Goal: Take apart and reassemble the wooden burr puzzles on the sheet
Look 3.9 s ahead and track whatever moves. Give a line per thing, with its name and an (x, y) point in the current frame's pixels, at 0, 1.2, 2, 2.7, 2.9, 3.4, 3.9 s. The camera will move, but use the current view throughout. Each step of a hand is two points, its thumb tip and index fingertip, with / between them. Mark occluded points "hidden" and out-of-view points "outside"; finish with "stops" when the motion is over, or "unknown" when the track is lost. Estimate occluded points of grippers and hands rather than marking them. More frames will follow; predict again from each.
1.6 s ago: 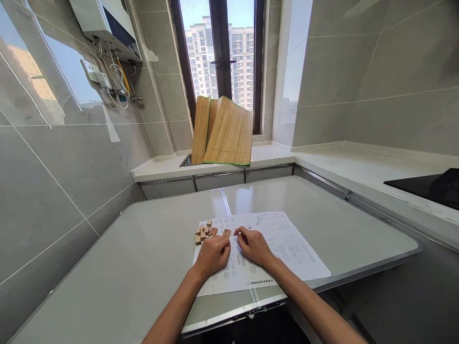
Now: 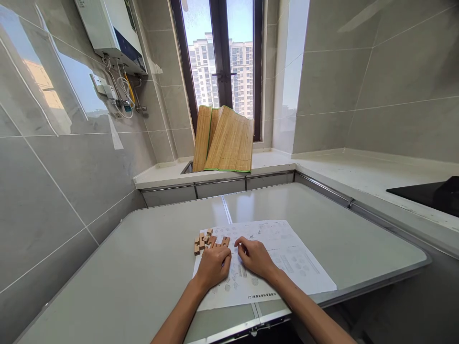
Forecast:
light notched wooden block: (205, 239) hidden hidden (234, 237) (235, 236) stops
light notched wooden block: (198, 247) hidden hidden (226, 242) (227, 242) (229, 240) (231, 238)
left hand: (226, 255)/(229, 264) (207, 236)/(206, 231) (203, 235)/(205, 234) (229, 243)/(232, 239) (231, 243)/(233, 238) (231, 243)/(233, 235) (230, 241)/(231, 233)
right hand: (241, 247)/(236, 249) (241, 248)/(236, 250) (241, 248)/(236, 250) (236, 240)/(235, 238) (237, 238)/(237, 240) (238, 234)/(237, 239) (244, 228)/(241, 236)

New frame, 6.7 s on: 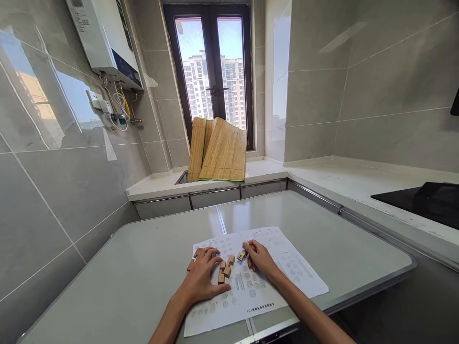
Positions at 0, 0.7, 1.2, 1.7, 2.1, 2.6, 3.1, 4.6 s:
light notched wooden block: (242, 254) (242, 252) (243, 244) (241, 244) (241, 245) (240, 246) (239, 243) (228, 249)
light notched wooden block: (222, 273) (225, 257) (227, 255) (225, 258) (216, 260) (228, 268) (232, 256) (222, 253)
left hand: (228, 290)/(225, 265) (231, 270)/(224, 247) (233, 269)/(227, 243) (230, 268)/(225, 249) (223, 271)/(221, 253) (238, 285)/(233, 256) (238, 270)/(230, 246) (233, 260)/(221, 249)

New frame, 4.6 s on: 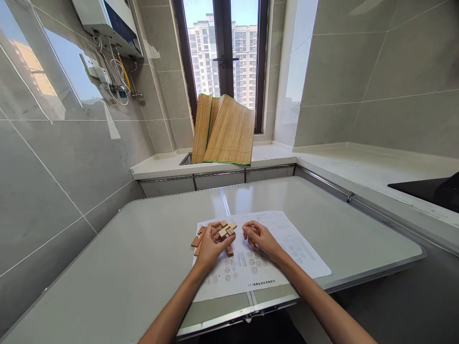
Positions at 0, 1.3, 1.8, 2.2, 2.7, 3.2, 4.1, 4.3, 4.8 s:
light notched wooden block: (229, 227) (237, 235) (231, 231) (228, 231) (230, 230) (234, 235) (234, 238) (242, 227) (269, 219)
light notched wooden block: (224, 231) (230, 236) (225, 233) (222, 231) (223, 230) (230, 234) (232, 238) (240, 227) (268, 218)
light notched wooden block: (229, 249) (229, 249) (229, 249) (226, 250) (229, 242) (234, 245) (235, 241) (242, 230) (270, 221)
left hand: (234, 238)/(223, 227) (234, 237)/(234, 232) (227, 230)/(227, 228) (227, 231)/(225, 227) (228, 233)/(227, 227) (235, 242)/(233, 228) (242, 249)/(235, 226) (237, 244)/(229, 223) (232, 242)/(232, 235)
right hand: (244, 228)/(243, 230) (242, 239)/(239, 231) (239, 242)/(238, 233) (231, 261)/(229, 250) (242, 240)/(239, 238) (245, 235)/(242, 233) (244, 233)/(238, 238) (250, 223)/(244, 228) (274, 217)/(276, 224)

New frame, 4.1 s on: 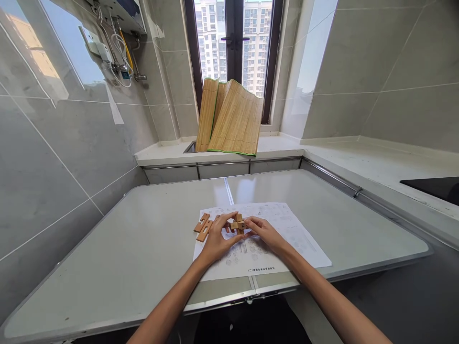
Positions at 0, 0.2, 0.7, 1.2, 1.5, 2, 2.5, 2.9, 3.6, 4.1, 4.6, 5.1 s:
light notched wooden block: (237, 225) (245, 215) (272, 209) (279, 209) stops
light notched wooden block: (235, 225) (243, 214) (271, 208) (278, 208) stops
light notched wooden block: (240, 226) (247, 217) (273, 211) (280, 210) stops
flat brown slat with side notch: hidden hidden hidden hidden hidden (217, 221) (236, 236) (238, 240) (242, 241) (249, 222) (252, 213) (240, 222)
flat brown slotted slat: (204, 230) (204, 230) (204, 230) (204, 230) (204, 230) (217, 233) (226, 235) (228, 238) (228, 238) (232, 235) (233, 229) (230, 217)
flat brown slotted slat: (202, 223) (202, 223) (202, 223) (202, 223) (202, 223) (204, 218) (226, 226) (234, 226) stops
left hand: (244, 235)/(238, 214) (240, 231)/(232, 211) (235, 229)/(235, 223) (234, 232)/(236, 228) (232, 231)/(234, 227) (218, 226)/(206, 215) (225, 225)/(221, 217) (225, 224)/(219, 232) (224, 224)/(220, 229) (234, 235)/(225, 237) (235, 231)/(231, 234) (230, 225)/(234, 219)
right hand: (247, 220)/(241, 226) (253, 212)/(247, 216) (277, 208)/(278, 214) (282, 208)/(285, 216) (285, 207)/(289, 207) (258, 225)/(254, 227) (258, 225)/(254, 227) (248, 232)/(246, 232) (242, 246)/(248, 237) (248, 222)/(257, 228) (254, 212)/(258, 222) (247, 224)/(247, 231)

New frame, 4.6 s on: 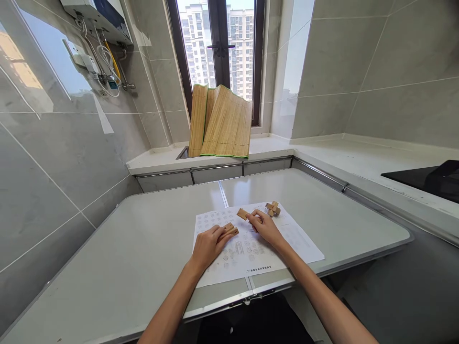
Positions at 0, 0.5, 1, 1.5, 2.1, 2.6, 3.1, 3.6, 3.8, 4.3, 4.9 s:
flat brown slat with side notch: (246, 216) (235, 226) (235, 225) (236, 226) (235, 225) (231, 224) (230, 225) (231, 226) (234, 226) (234, 227) (239, 235)
flat brown slotted slat: (229, 233) (225, 221) (226, 221) (228, 224) (228, 222) (233, 222) (232, 223) (232, 223) (230, 224) (237, 228) (241, 235)
left hand: (230, 235)/(226, 238) (225, 229)/(229, 223) (228, 234)/(228, 214) (228, 236)/(231, 216) (228, 235)/(229, 214) (231, 236)/(235, 216) (229, 233)/(232, 217) (228, 232)/(232, 216) (228, 234)/(227, 214) (224, 231)/(225, 217) (238, 239)/(238, 232)
right hand: (248, 215)/(252, 224) (241, 227)/(242, 234) (240, 227)/(241, 232) (240, 228)/(243, 235) (239, 228)/(238, 233) (236, 227)/(237, 234) (234, 232)/(233, 239) (234, 234)/(231, 239) (237, 230)/(233, 233) (241, 223)/(242, 232) (240, 224)/(251, 242)

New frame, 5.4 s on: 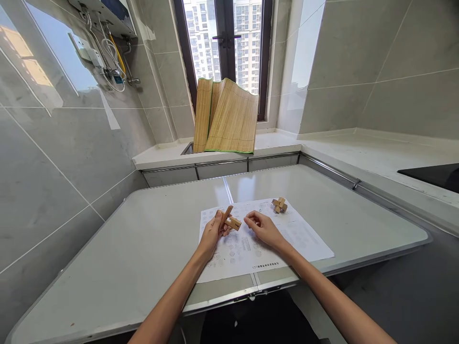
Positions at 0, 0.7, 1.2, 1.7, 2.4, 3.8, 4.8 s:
flat brown slat with side notch: (229, 221) (223, 220) (228, 227) (231, 232) (229, 236) (251, 198) (268, 197)
flat brown slotted slat: (226, 216) (220, 214) (225, 218) (225, 223) (226, 229) (251, 196) (268, 197)
flat brown slotted slat: hidden (231, 224) (235, 209) (233, 214) (228, 222) (250, 197) (268, 197)
right hand: (245, 219)/(246, 223) (231, 228)/(231, 225) (242, 208)/(237, 210) (240, 212)/(236, 214) (236, 222)/(233, 223) (254, 201)/(255, 205) (250, 206)/(253, 208)

